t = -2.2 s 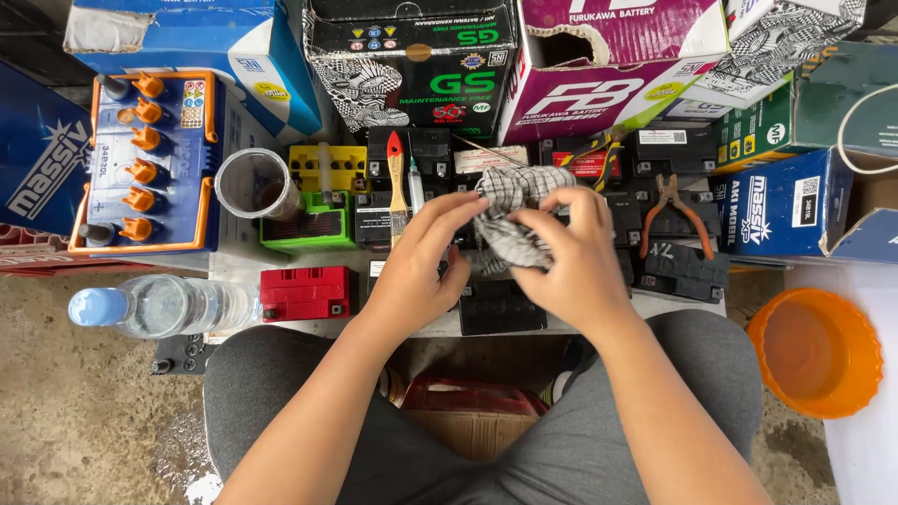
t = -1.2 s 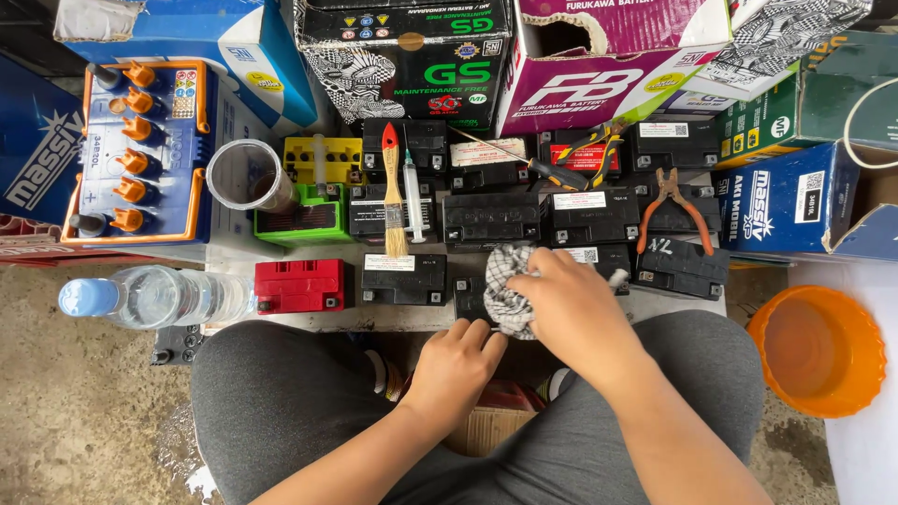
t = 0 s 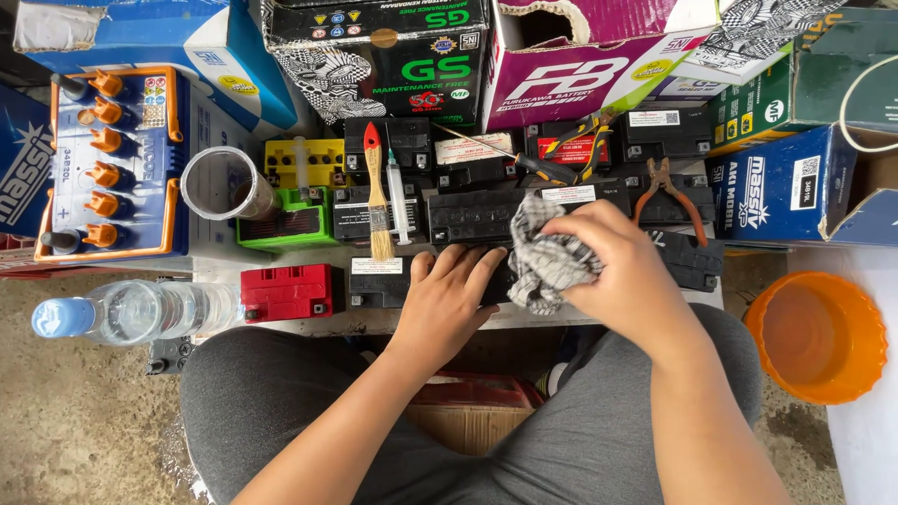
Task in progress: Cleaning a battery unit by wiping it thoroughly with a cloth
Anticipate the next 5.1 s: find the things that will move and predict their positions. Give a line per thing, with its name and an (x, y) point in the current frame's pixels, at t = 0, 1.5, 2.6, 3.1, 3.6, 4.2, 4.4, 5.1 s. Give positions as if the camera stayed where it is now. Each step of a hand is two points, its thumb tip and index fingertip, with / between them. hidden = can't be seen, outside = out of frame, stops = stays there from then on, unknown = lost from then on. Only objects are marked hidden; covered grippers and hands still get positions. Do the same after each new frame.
black-and-white checked cloth: (547, 255) (480, 305) (511, 330) stops
left hand: (492, 310)/(499, 252) (467, 329)/(467, 269) (510, 356)/(509, 292) (507, 344)/(511, 289) (504, 340)/(516, 288) (506, 339)/(519, 286) (508, 339)/(518, 285) (515, 337)/(519, 284)
right hand: (574, 284)/(544, 231) (575, 287)/(592, 251) (576, 276)/(571, 257) (556, 272)/(550, 267) (562, 284)/(550, 270) (558, 288)/(550, 266) (552, 289)/(542, 270) (553, 289)/(541, 269)

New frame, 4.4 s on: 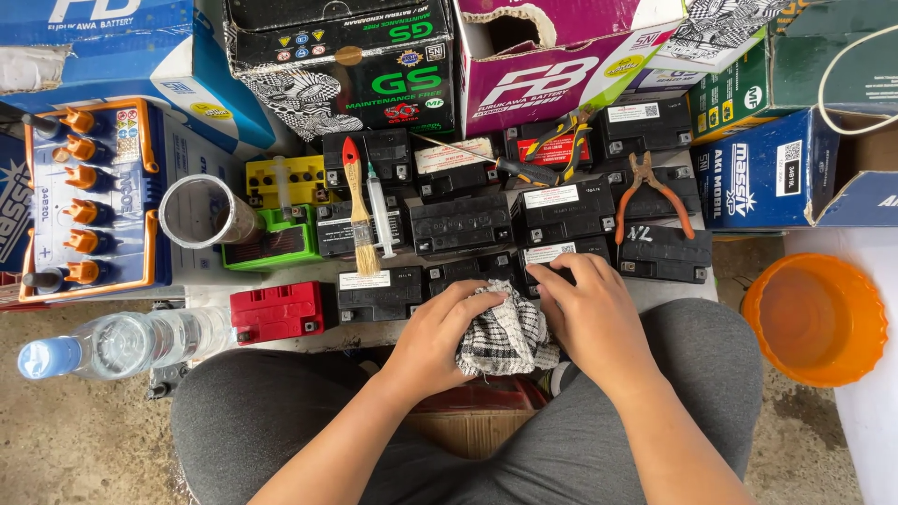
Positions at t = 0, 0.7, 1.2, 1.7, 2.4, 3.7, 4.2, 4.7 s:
black-and-white checked cloth: (505, 332) (503, 333) (506, 336) (500, 333) (425, 299) (415, 292) (414, 292) (399, 281)
left hand: (499, 347)/(504, 293) (505, 345)/(505, 292) (511, 353)/(511, 298) (505, 363)/(494, 296) (433, 331)/(403, 264) (425, 310)/(396, 255) (423, 309)/(394, 257) (387, 298)/(367, 250)
right hand: (543, 292)/(531, 273) (543, 292)/(530, 272) (533, 279)/(529, 267) (533, 277)/(530, 266) (548, 279)/(539, 267) (559, 322)/(539, 277) (554, 325)/(530, 275) (555, 296)/(536, 275)

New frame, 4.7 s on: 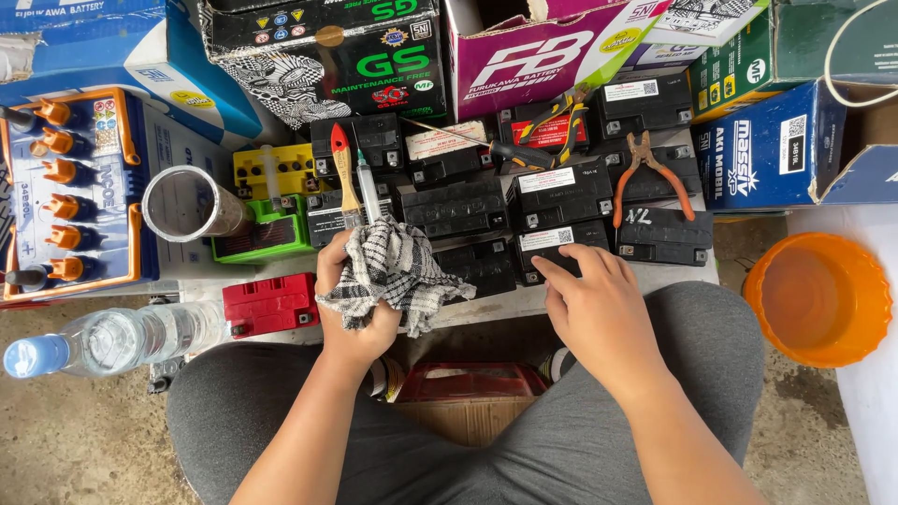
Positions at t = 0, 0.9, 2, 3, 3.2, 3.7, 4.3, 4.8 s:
black-and-white checked cloth: (393, 274) (390, 272) (521, 222) (468, 229) (494, 222) (460, 228) (507, 214) (508, 210)
red-tipped paintbrush and syringe: (355, 185) (355, 185) (355, 185) (355, 185) (355, 185) (355, 185) (355, 185) (355, 167)
left hand: (381, 291)/(359, 243) (383, 287)/(354, 236) (468, 289)/(471, 276) (485, 317)/(490, 316) (467, 297)/(476, 293) (478, 301)/(483, 302) (367, 221)/(353, 201) (374, 191)/(362, 162)
right hand: (553, 285)/(534, 265) (511, 293)/(506, 272) (522, 228)/(529, 174) (503, 254)/(465, 213) (524, 248)/(497, 209) (493, 256)/(459, 220) (527, 228)/(525, 225) (519, 215)/(526, 220)

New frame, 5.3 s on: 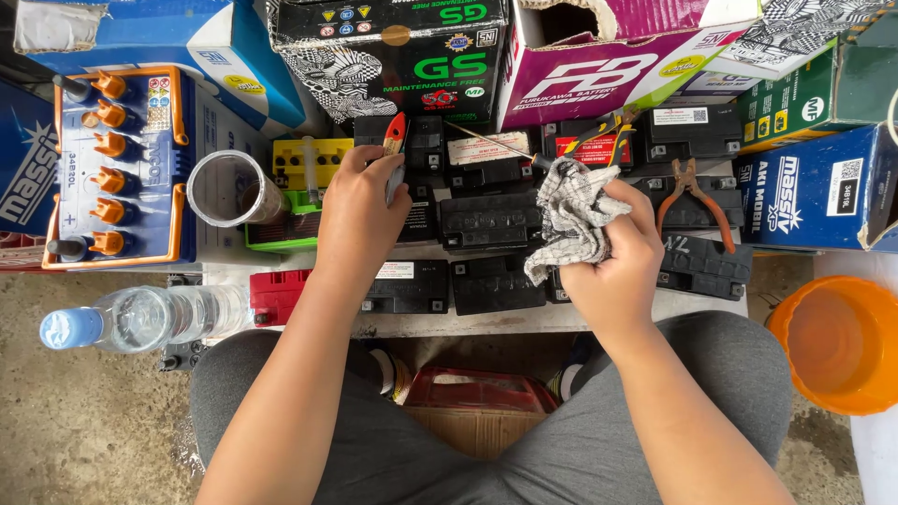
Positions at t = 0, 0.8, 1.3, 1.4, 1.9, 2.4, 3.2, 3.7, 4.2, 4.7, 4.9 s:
black-and-white checked cloth: (574, 217) (587, 208) (484, 234) (483, 230) (543, 240) (517, 232) (432, 180) (419, 189) (381, 191) (409, 309) (412, 309)
orange-handled pliers: (689, 195) (689, 195) (689, 195) (689, 195) (689, 195) (689, 192) (668, 172) (575, 175) (476, 174) (415, 146) (431, 141)
red-tipped paintbrush and syringe: (393, 166) (389, 161) (382, 182) stops
left hand: (401, 189)/(398, 158) (402, 184)/(394, 155) (450, 228)/(455, 184) (446, 234)/(453, 179) (497, 268)/(551, 227) (461, 226)/(499, 212) (380, 193)/(397, 166) (361, 193)/(377, 172) (306, 167)/(358, 175) (369, 260)/(411, 268) (377, 259)/(412, 268)
right hand: (569, 217)/(581, 205) (574, 202)/(587, 183) (503, 255)/(504, 233) (503, 255)/(503, 231) (503, 274)/(545, 186) (686, 193)/(743, 160) (650, 200)/(697, 153) (571, 210)/(600, 154) (482, 211)/(486, 138) (422, 181)/(425, 123) (439, 180)/(442, 118)

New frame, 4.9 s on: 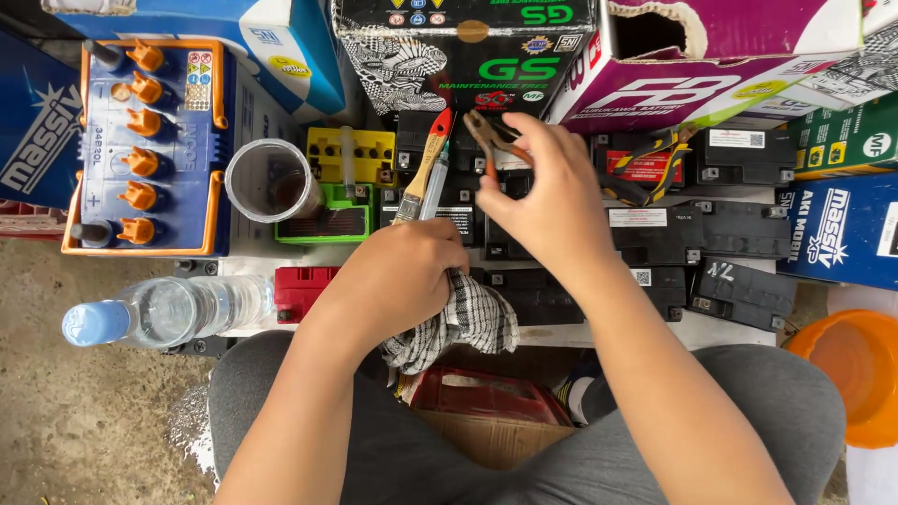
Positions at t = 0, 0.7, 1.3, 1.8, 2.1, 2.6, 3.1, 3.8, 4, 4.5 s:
black-and-white checked cloth: (456, 320) (514, 311) (581, 282) (688, 302) (648, 286) (645, 283) (640, 283) (593, 252) (549, 222) (499, 212)
orange-handled pliers: (490, 144) (618, 158) (644, 151) stops
black battery with white handwritten marking: (742, 293) (742, 293) (742, 293) (742, 293) (742, 293) (731, 292) (728, 299) (775, 318) (792, 313) (590, 256)
left hand: (423, 265)/(458, 277) (472, 264)/(512, 270) (519, 251)/(574, 241) (706, 337)/(699, 224) (655, 288)/(662, 236) (653, 282)/(658, 229) (653, 277)/(650, 215) (604, 250)/(600, 188) (539, 209)/(559, 145) (456, 181)/(486, 125)
right hand: (493, 185)/(506, 120) (637, 174)/(619, 131) (654, 238)/(620, 183) (783, 307)/(693, 239) (787, 305)/(801, 253) (700, 323)/(740, 271) (697, 333)/(733, 268) (749, 358)/(789, 285) (753, 357)/(820, 278) (581, 303)/(579, 204)

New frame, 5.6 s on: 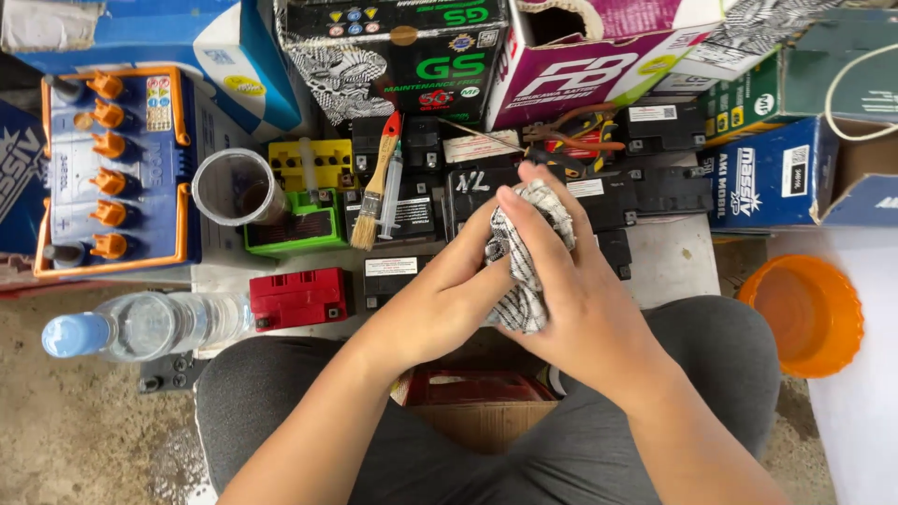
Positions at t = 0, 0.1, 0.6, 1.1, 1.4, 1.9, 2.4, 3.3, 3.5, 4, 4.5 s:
black-and-white checked cloth: (528, 252) (548, 259) (510, 194) (475, 205) (523, 193) (493, 191) (459, 201) (541, 186) (463, 196) (510, 186) (540, 192)
black battery with white handwritten marking: (488, 201) (488, 201) (488, 216) (479, 217) (492, 203) (489, 212) (469, 228) (493, 207) (476, 217) (486, 209) (492, 206)
left hand: (518, 255)/(543, 183) (522, 264)/(538, 193) (495, 266)/(471, 131) (477, 256)/(459, 125) (489, 259)/(455, 122) (489, 256)/(476, 153) (475, 252)/(472, 142) (493, 263)/(447, 127) (469, 252)/(445, 124) (492, 260)/(447, 119) (494, 259)/(448, 120)
right hand: (490, 312)/(503, 197) (522, 309)/(525, 210) (510, 244)/(494, 158) (498, 245)/(465, 156) (536, 230)/(512, 155) (487, 213)/(486, 161) (466, 226)/(458, 172) (538, 196)/(536, 154) (468, 215)/(454, 174) (506, 203)/(501, 156) (535, 202)/(525, 164)

